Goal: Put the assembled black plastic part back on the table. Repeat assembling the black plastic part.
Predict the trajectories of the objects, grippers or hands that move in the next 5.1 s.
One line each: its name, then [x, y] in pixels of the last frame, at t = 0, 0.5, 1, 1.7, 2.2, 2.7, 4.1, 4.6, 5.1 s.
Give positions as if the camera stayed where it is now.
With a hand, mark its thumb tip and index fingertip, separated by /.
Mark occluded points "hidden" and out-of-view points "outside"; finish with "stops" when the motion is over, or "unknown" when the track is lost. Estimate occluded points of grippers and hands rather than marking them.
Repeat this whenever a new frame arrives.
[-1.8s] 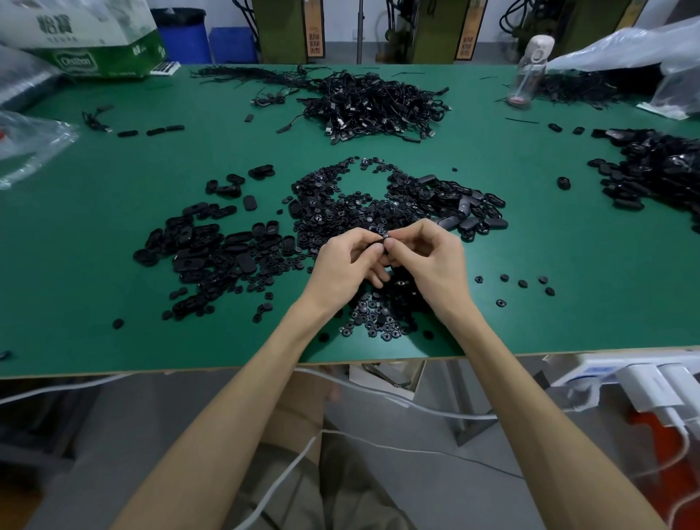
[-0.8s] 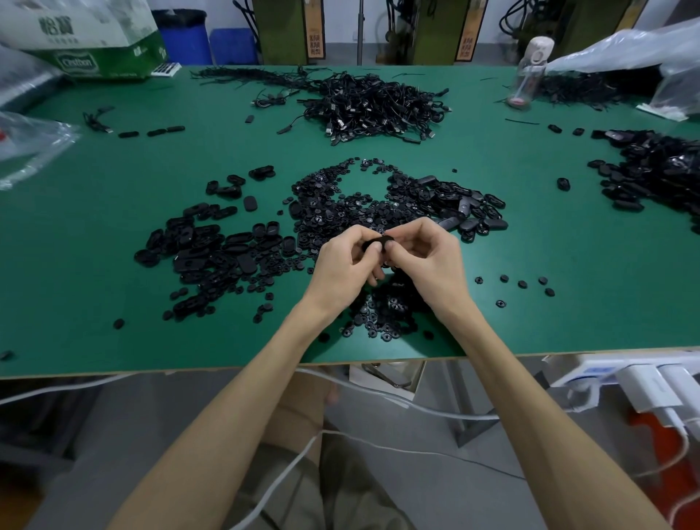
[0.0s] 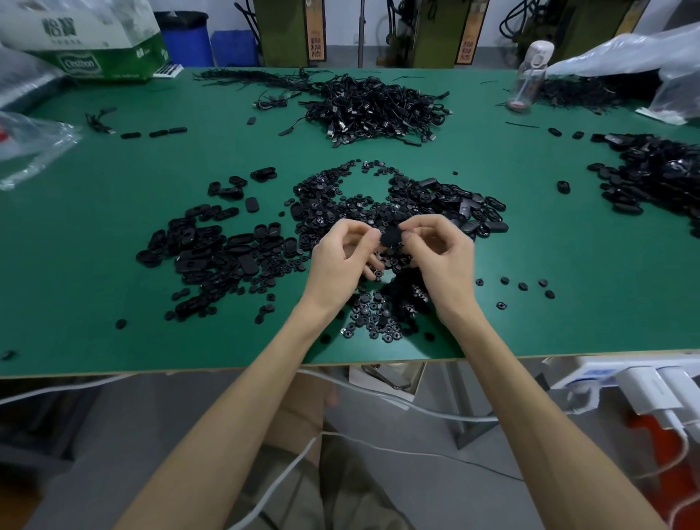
black oval plastic shell: hidden hidden hidden hidden [286, 210] [374, 231] stops
left hand: [375, 234]/[373, 235] [358, 236]/[371, 233] [182, 240]/[184, 233] [191, 234]/[195, 227] [283, 218]/[291, 202] [374, 238]/[374, 224] [377, 256]/[374, 221] stops
right hand: [408, 237]/[402, 230] [439, 237]/[451, 214] [381, 256]/[396, 233] [381, 257]/[384, 258] [387, 245]/[388, 246] [397, 237]/[393, 239] [401, 238]/[392, 227] [398, 239]/[395, 236] [391, 243]/[393, 238]

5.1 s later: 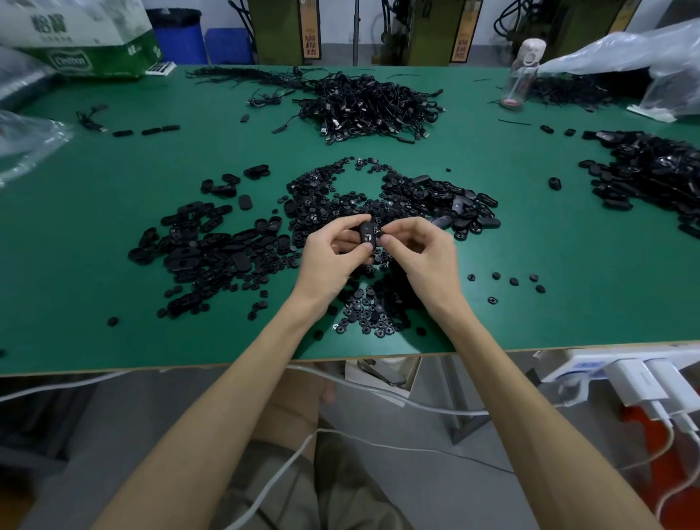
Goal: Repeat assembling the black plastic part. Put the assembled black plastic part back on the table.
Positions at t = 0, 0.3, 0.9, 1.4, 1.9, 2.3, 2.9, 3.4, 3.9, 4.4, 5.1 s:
black oval plastic shell: [369, 232] [352, 229] [369, 236] [372, 236] [373, 240] [372, 239] [369, 242] [374, 237] hidden hidden hidden
black oval plastic shell: hidden hidden hidden hidden hidden hidden hidden hidden hidden [250, 215] [336, 210]
left hand: [368, 248]/[368, 219] [355, 235]/[349, 227] [374, 244]/[363, 242] [373, 245]/[372, 234] [367, 246]/[372, 236] [369, 248]/[369, 237] [365, 247]/[367, 239] [369, 240]/[371, 232] [212, 235]/[201, 241] [260, 216]/[262, 207] [347, 208]/[348, 215]
right hand: [383, 239]/[385, 234] [382, 237]/[383, 234] [381, 241]/[382, 239] [382, 243]/[382, 240] [374, 248]/[381, 242] [382, 246]/[376, 236] [379, 247]/[378, 236] [392, 240]/[381, 235] [416, 235]/[440, 200] [366, 259]/[368, 256] [383, 233]/[381, 241]

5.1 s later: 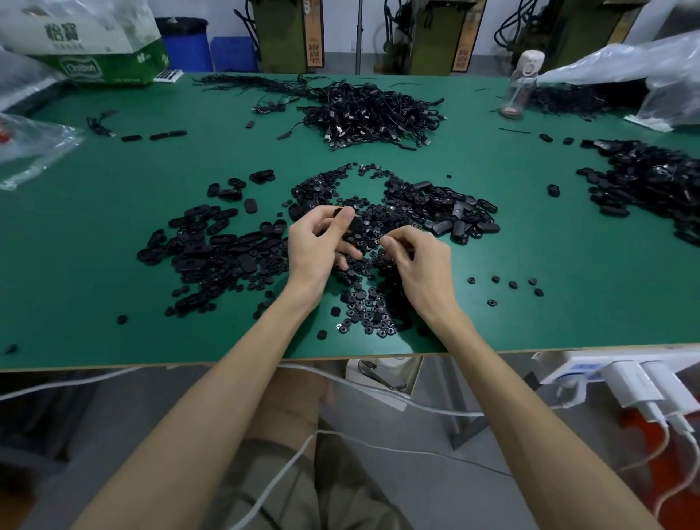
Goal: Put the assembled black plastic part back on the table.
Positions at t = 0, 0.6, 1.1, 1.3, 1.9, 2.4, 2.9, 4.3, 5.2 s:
black oval plastic shell: [340, 213] [350, 227] [359, 229] [363, 229] [368, 231] [377, 239] [361, 234] [363, 231] [369, 231]
left hand: [351, 211]/[351, 219] [346, 231]/[350, 222] [356, 233]/[359, 224] [359, 233]/[362, 222] [354, 231]/[363, 222] [367, 240]/[376, 234] [362, 231]/[361, 229] [354, 236]/[362, 225] [360, 235]/[357, 232]
right hand: [385, 236]/[384, 244] [387, 243]/[383, 232] [391, 232]/[385, 240] [391, 232]/[384, 238] [385, 241]/[385, 240] [392, 236]/[388, 236] [394, 234]/[391, 236] [395, 235]/[393, 237] [391, 241]/[387, 228]

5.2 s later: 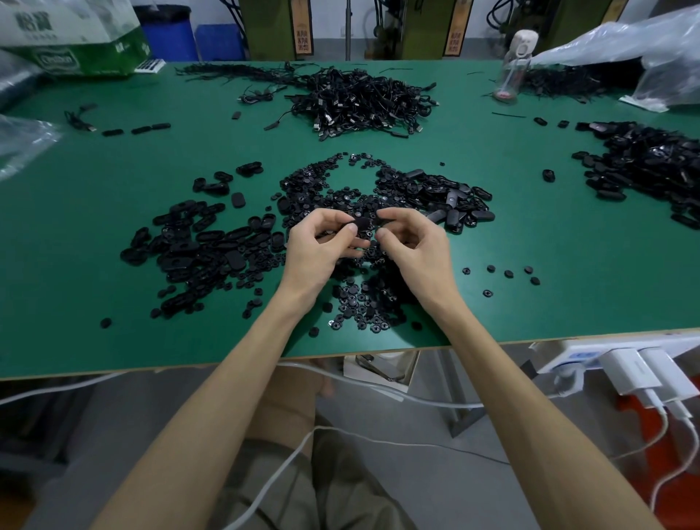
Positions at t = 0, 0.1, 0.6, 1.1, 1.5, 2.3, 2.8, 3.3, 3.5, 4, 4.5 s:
black oval plastic shell: [360, 223] [362, 222] [365, 222] [366, 229] [368, 231] [368, 231] [365, 232] [369, 229] [366, 232] [367, 233] [416, 215]
left hand: [351, 228]/[347, 225] [354, 230]/[349, 226] [357, 230]/[355, 229] [354, 227]/[357, 234] [361, 232]/[363, 234] [366, 238]/[365, 236] [360, 239]/[361, 234] [363, 238]/[363, 238] [362, 241]/[362, 241] [361, 241]/[364, 238] [335, 218]/[347, 215]
right hand: [383, 233]/[378, 220] [378, 234]/[373, 224] [378, 233]/[380, 221] [380, 234]/[377, 227] [380, 236]/[377, 231] [381, 234]/[380, 232] [383, 240]/[371, 230] [380, 230]/[377, 222] [377, 233]/[378, 229] [377, 237]/[377, 233] [436, 223]/[431, 212]

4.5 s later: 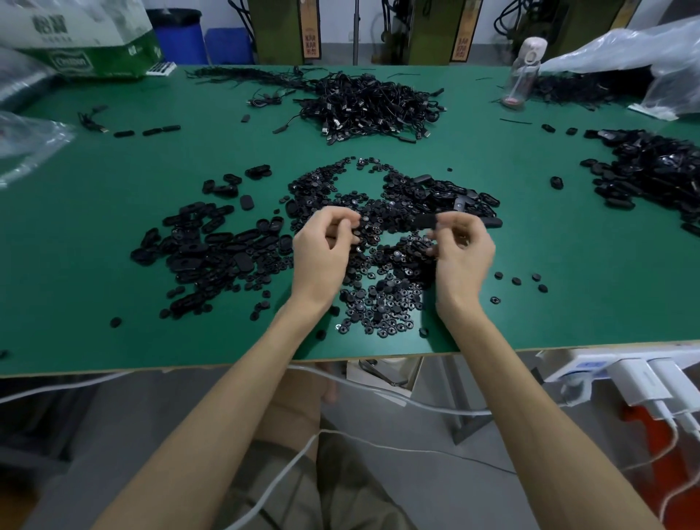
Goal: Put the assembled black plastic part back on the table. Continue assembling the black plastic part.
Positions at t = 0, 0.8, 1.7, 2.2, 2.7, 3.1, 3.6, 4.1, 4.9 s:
black oval plastic shell: [424, 221] [462, 223] stops
black oval plastic shell: hidden hidden [310, 221] [362, 234] [362, 234] [358, 232] [363, 229] [366, 235] [369, 227]
left hand: [344, 222]/[356, 219] [212, 230]/[212, 222] [307, 219]/[318, 219] [374, 235]/[380, 228] [355, 228]/[373, 231] [357, 240]/[369, 226] [363, 236]/[373, 230] [358, 245]/[367, 219] [367, 240]/[370, 225]
right hand: [444, 229]/[439, 218] [375, 246]/[389, 225] [386, 247]/[385, 245] [399, 235]/[396, 229] [400, 222]/[395, 236] [396, 231]/[388, 231] [395, 231]/[388, 230] stops

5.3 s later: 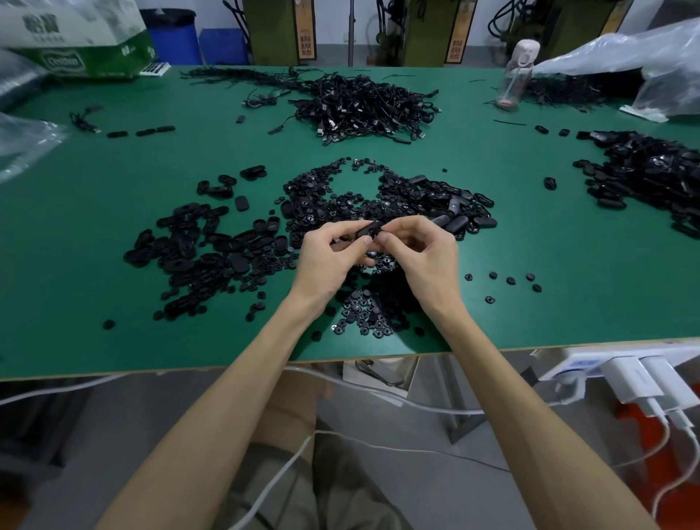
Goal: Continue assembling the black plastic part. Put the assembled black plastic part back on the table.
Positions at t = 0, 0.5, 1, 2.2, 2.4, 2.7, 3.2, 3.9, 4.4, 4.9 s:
black oval plastic shell: [369, 229] [367, 225] [371, 232] [366, 238] [362, 239] [365, 236] [430, 201] [454, 227] stops
left hand: [368, 240]/[371, 224] [362, 237]/[358, 228] [373, 245]/[370, 237] [365, 243]/[367, 242] [363, 245]/[368, 242] [362, 241]/[364, 239] [326, 226]/[338, 213] [211, 245]/[205, 248] [344, 219]/[350, 224] [330, 231]/[336, 219]
right hand: [383, 237]/[384, 232] [382, 238]/[385, 234] [381, 239]/[382, 237] [378, 240]/[377, 234] [378, 241]/[374, 231] [382, 238]/[374, 233] [426, 229]/[445, 190] [359, 256]/[366, 234] [370, 254]/[371, 249] [368, 253]/[369, 251]

